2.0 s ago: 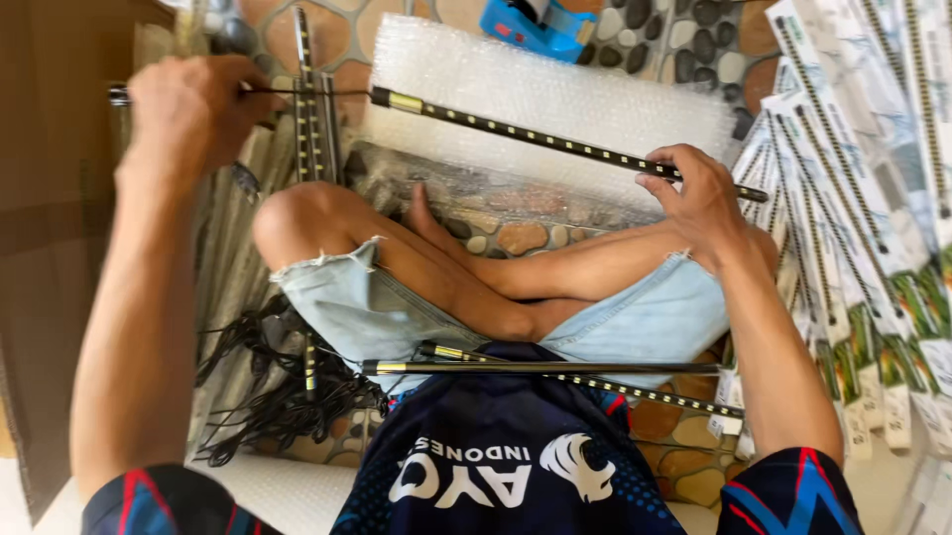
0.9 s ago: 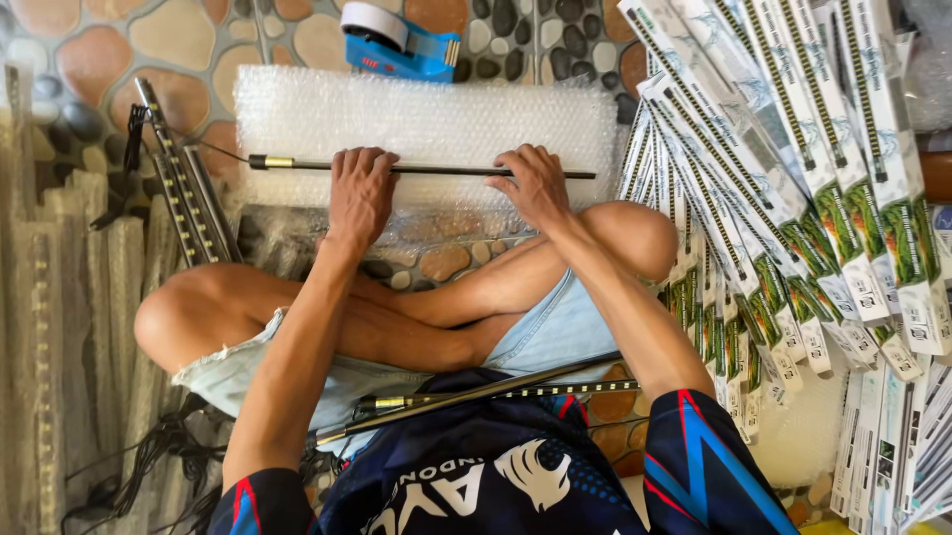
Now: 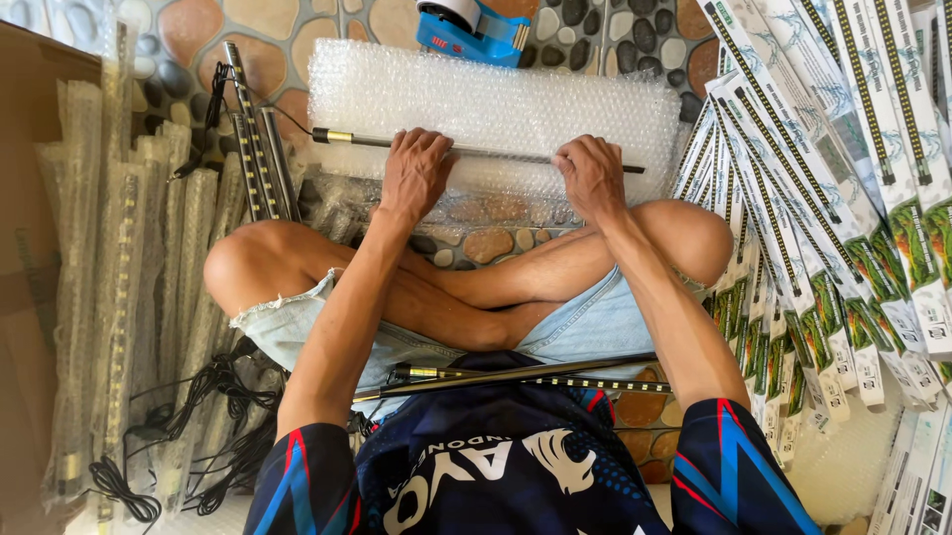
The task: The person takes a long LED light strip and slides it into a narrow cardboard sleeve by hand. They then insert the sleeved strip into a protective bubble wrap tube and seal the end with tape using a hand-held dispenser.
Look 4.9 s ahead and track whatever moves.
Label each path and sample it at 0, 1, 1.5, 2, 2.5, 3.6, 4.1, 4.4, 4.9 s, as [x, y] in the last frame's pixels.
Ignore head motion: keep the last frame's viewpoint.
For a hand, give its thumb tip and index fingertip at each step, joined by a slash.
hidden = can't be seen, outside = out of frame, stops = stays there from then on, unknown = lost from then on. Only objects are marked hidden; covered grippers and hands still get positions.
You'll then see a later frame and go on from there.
black LED light strip with cord: [479, 153] [478, 146] [474, 128] [477, 104] [328, 179] [416, 202] [403, 195] [395, 187] [397, 158]
bubble wrap sheet: [483, 166] [480, 148] [475, 125] [480, 99] [325, 174] [414, 197] [401, 188] [392, 181] [390, 150]
blue tape dispenser: [470, 33] [470, 33] [470, 33] [470, 33] [470, 33] [470, 33] [474, 27] outside [468, 4]
left hand: [458, 158]/[450, 146] [474, 151]/[442, 140] [475, 115]/[440, 119] [481, 122]/[472, 100] [336, 176]/[346, 160] [435, 225]/[421, 230] [430, 236]/[426, 243] [421, 203]/[410, 218] [431, 180]/[412, 195]
right hand: [552, 157]/[559, 159] [553, 162]/[566, 143] [562, 135]/[564, 112] [504, 123]/[515, 88] [517, 113]/[521, 98] [526, 34]/[535, 36] [480, 58]/[501, 15] [485, 46]/outside [507, 38]/[514, 38]

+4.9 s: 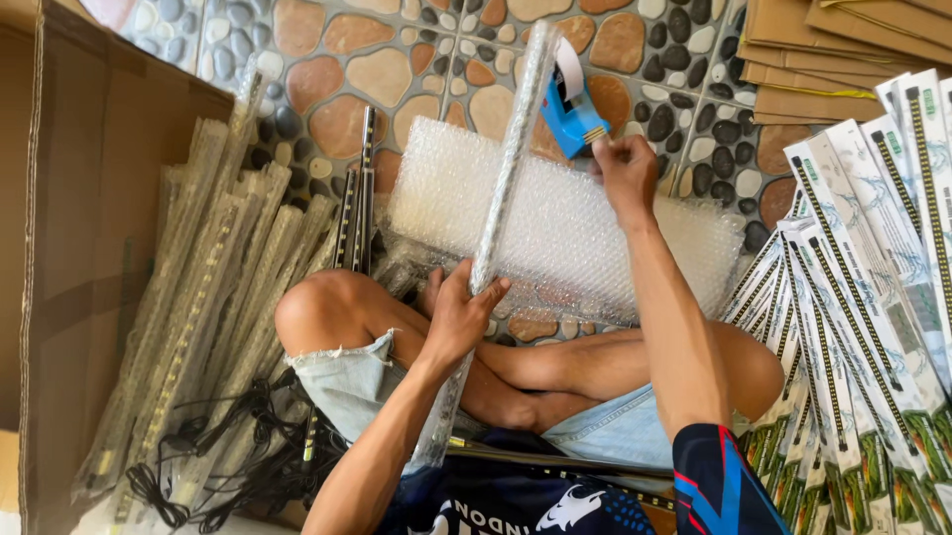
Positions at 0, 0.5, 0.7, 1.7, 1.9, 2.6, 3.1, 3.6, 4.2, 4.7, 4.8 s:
black LED light strip with cord: [486, 250] [507, 228] [503, 226] [388, 210] [374, 228] [327, 330] hidden hidden hidden hidden hidden
bubble wrap sheet: [486, 250] [507, 228] [503, 226] [388, 210] [374, 228] [327, 330] hidden hidden hidden hidden hidden
black LED light strip with cord: [558, 462] [558, 462] [558, 462] [558, 462] [558, 462] [552, 461] [551, 429] [560, 375] [560, 233] stops
piece of clear tape: [598, 140] [523, 239] [521, 220] hidden hidden hidden hidden hidden hidden hidden hidden
left hand: [513, 277]/[491, 285] [528, 274]/[507, 283] [511, 280]/[505, 289] [410, 246]/[385, 198] [408, 264]/[386, 220] [303, 387]/[284, 348] [388, 449]/[375, 392] [186, 458]/[172, 436] [352, 179]/[361, 196] [374, 204]/[380, 206] [373, 207]/[381, 200]
right hand: [599, 146]/[605, 146] [505, 233]/[527, 219] [526, 232]/[522, 190] [466, 299]/[465, 295] [413, 345]/[427, 329] [402, 470]/[412, 436] [555, 464]/[560, 443] [650, 427]/[667, 391] [599, 270]/[610, 256] [614, 272]/[625, 259] [611, 271]/[620, 258]

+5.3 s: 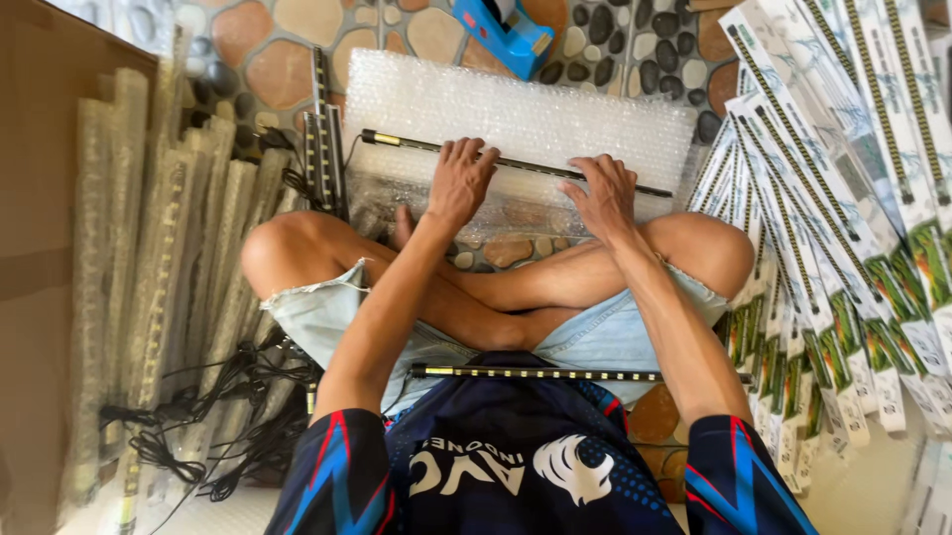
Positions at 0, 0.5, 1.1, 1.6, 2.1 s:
left hand: [493, 169]/[495, 154] [494, 166]/[496, 156] [499, 189]/[495, 165] [497, 145]/[492, 146] [345, 104]/[350, 98]
right hand: [559, 188]/[571, 166] [563, 206]/[570, 191] [574, 185]/[576, 183] [583, 183]/[589, 166] [590, 186]/[599, 168]

